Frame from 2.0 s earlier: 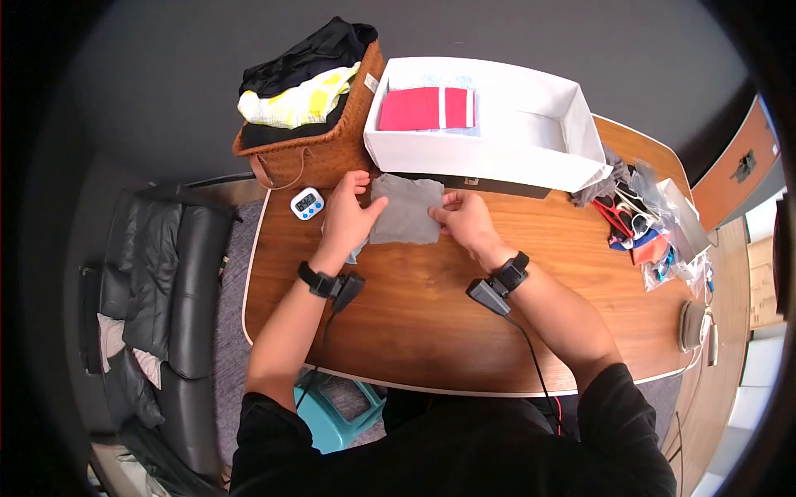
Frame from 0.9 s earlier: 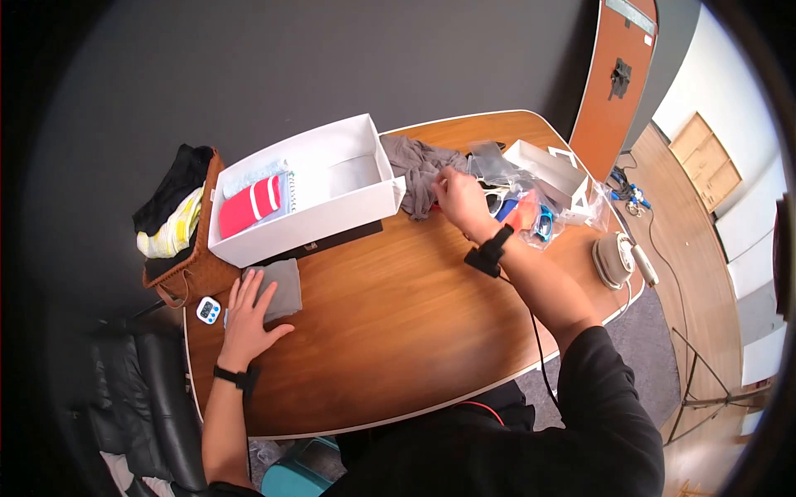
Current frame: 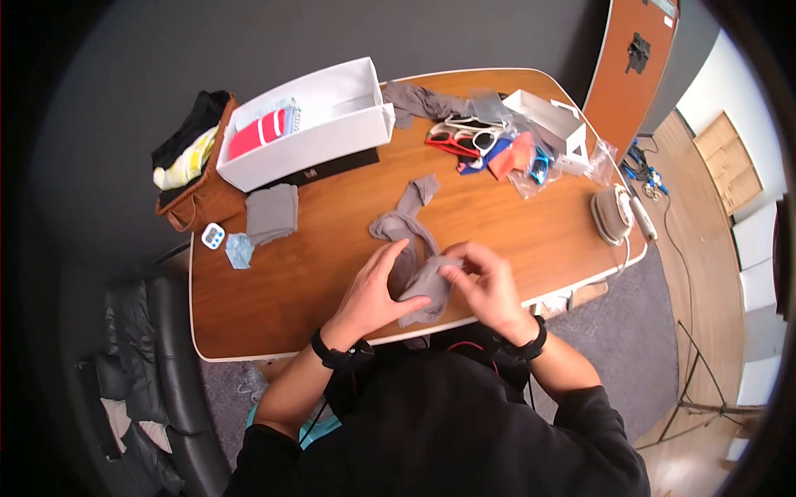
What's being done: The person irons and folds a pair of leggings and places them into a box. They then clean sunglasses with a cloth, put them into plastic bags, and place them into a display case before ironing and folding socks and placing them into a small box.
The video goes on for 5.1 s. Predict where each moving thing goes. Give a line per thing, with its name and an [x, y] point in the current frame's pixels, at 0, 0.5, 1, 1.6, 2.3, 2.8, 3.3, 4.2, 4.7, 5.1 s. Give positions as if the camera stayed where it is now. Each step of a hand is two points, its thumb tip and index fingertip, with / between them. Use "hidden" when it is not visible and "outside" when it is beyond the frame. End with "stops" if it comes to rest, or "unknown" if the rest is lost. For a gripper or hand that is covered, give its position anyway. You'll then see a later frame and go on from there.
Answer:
sheer gray leggings: [417, 255] [450, 286] [381, 299] [353, 246] [362, 276] [368, 273] [372, 278] [353, 294] [334, 277] [310, 290]
left hand: [421, 296]/[403, 240] [418, 327]/[408, 268] [338, 279]/[336, 247] [125, 260]/[129, 250] [242, 294]/[245, 289] [257, 328]/[255, 319] [228, 308]/[228, 306] [245, 294]/[245, 288] [219, 261]/[228, 258] [245, 249]/[246, 237]
right hand: [444, 271]/[445, 263] [517, 272]/[523, 260] [400, 302]/[411, 246] [496, 245]/[496, 247] [564, 247]/[559, 222] [544, 258]/[543, 247] [551, 246]/[551, 240] [557, 240]/[560, 237] [542, 228]/[541, 214] [341, 278]/[337, 257]

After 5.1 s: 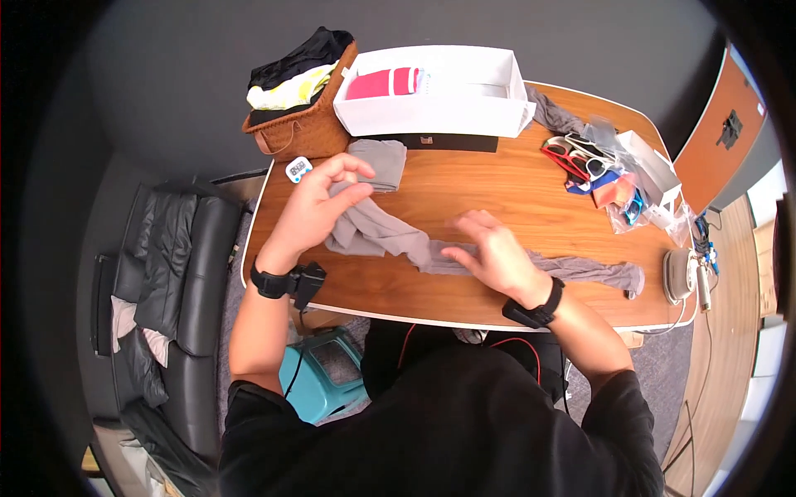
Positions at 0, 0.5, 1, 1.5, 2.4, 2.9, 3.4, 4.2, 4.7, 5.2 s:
sheer gray leggings: [435, 255] [445, 259] [460, 245] [465, 245] [443, 278] [428, 284] [427, 282] [423, 278] [402, 270] [394, 270]
left hand: [369, 191]/[372, 179] [311, 223]/[307, 214] [315, 226]/[312, 212] [362, 257]/[353, 249] [323, 293]/[324, 290] [341, 255]/[343, 235] [339, 260]/[335, 250] [377, 299]/[368, 285] [386, 338]/[379, 300] [369, 341]/[372, 309]
right hand: [452, 253]/[455, 230] [593, 277]/[595, 252] [649, 268]/[646, 268] [562, 273]/[563, 255] [563, 312]/[566, 310] [536, 266]/[536, 255] [502, 270]/[503, 259] [435, 271]/[436, 251] [407, 250]/[411, 247] [408, 218]/[413, 212]

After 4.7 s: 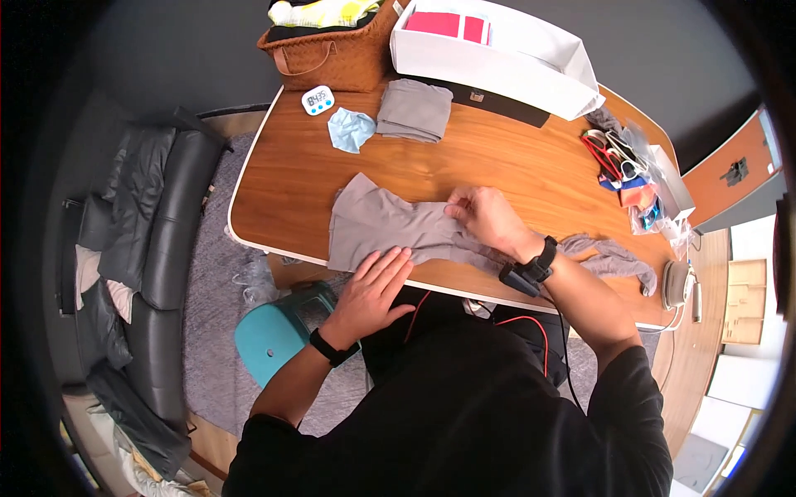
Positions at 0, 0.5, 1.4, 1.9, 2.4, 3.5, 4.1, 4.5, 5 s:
sheer gray leggings: [442, 232] [430, 231] [454, 247] [472, 249] [515, 258] [517, 263] stops
left hand: [411, 307]/[410, 263] [391, 309]/[401, 273] unknown
right hand: [451, 211]/[453, 208] [450, 176]/[456, 170] [525, 280]/[538, 231] [623, 286]/[626, 265] [646, 292]/[655, 284] [646, 316]/[650, 314] [643, 308]/[642, 296] [651, 314]/[655, 310] [652, 314]/[653, 310]

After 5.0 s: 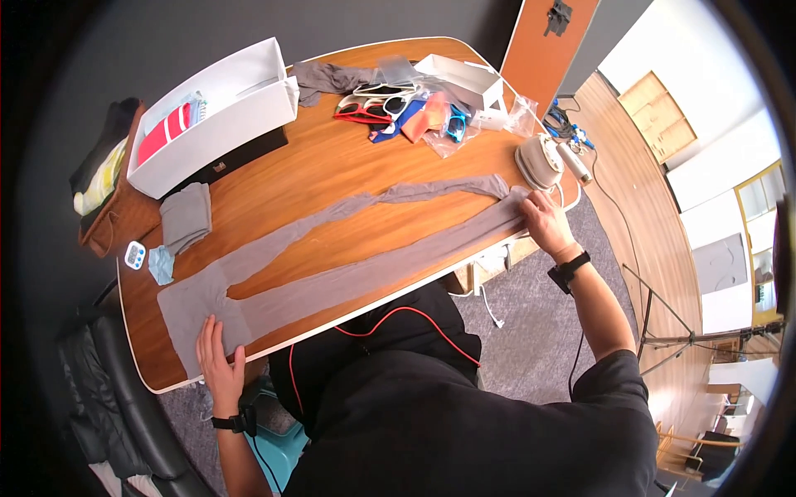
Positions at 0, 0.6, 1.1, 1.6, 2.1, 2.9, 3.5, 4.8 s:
left hand: [236, 347]/[217, 322] [255, 351]/[239, 325] [257, 348]/[243, 327] [228, 332]/[214, 312] [225, 333]/[208, 311] [225, 334]/[208, 311] [252, 272]/[250, 262] [308, 252]/[310, 221]
right hand: [529, 213]/[526, 209] [492, 227]/[486, 208] [488, 227]/[489, 210] [500, 191]/[502, 174] [492, 173]/[487, 170] [505, 172]/[506, 169] [499, 162]/[502, 162] [418, 201]/[413, 192]

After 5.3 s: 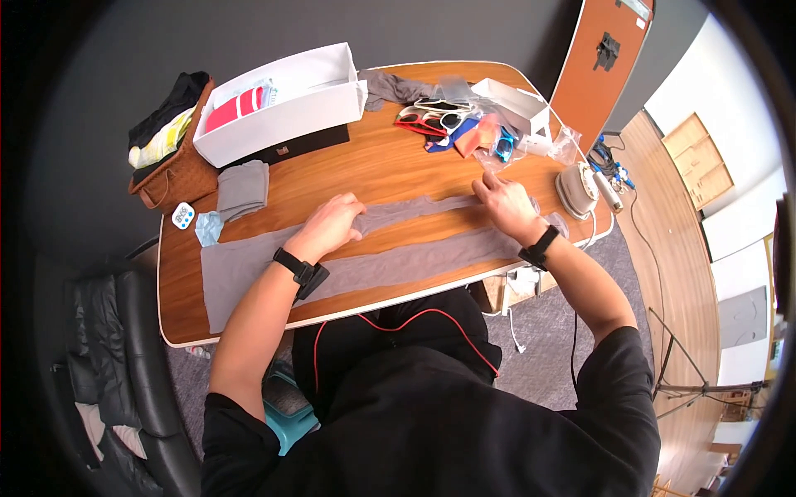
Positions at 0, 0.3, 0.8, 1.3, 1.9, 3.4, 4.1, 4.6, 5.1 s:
sheer gray leggings: [361, 267] [360, 268] [367, 267] [369, 266] [369, 267] [362, 268] [355, 270] [345, 270] [332, 272]
left hand: [356, 239]/[361, 213] [356, 239]/[361, 214] [356, 239]/[362, 214] [356, 240]/[361, 214] [357, 238]/[363, 213] [345, 238]/[344, 219] [360, 233]/[359, 219] [335, 233]/[332, 208] [231, 273]/[228, 246]
right hand: [486, 199]/[484, 193] [523, 181]/[519, 176] [548, 186]/[544, 179] [522, 195]/[513, 178] [530, 178]/[529, 175] [539, 201]/[535, 187] [404, 214]/[396, 209] [399, 227]/[388, 207] [333, 268]/[321, 255]

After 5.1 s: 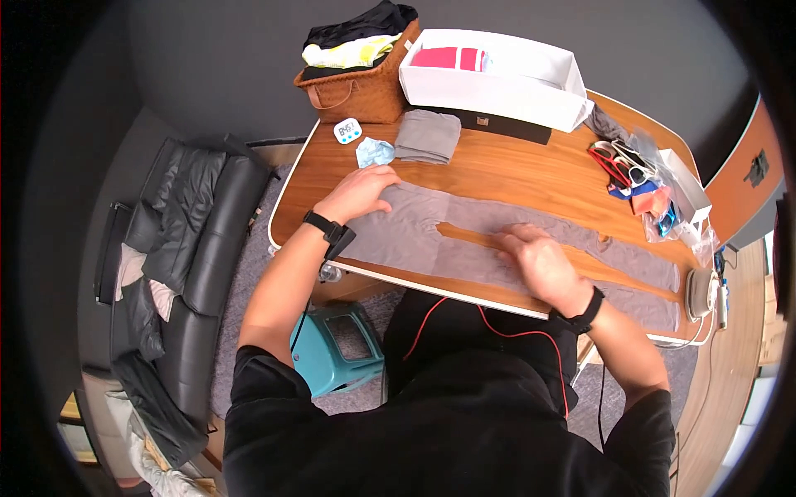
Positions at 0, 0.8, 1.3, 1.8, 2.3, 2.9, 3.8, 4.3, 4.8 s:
sheer gray leggings: [498, 261] [501, 260] [478, 261] [471, 265] [488, 261] [494, 264] [512, 271] [495, 273] [507, 274]
left hand: [386, 209]/[395, 183] [384, 213]/[387, 194] [374, 278]/[378, 271] [356, 277]/[355, 270] [354, 227]/[352, 216] [358, 224]/[356, 212] [365, 254]/[362, 207] unknown
right hand: [506, 259]/[500, 241] [411, 274]/[408, 239] [511, 239]/[502, 232] [538, 255]/[538, 250] [545, 219]/[549, 213] [541, 243]/[541, 222] [648, 315]/[663, 292] [653, 297]/[672, 270] [657, 297]/[672, 271]

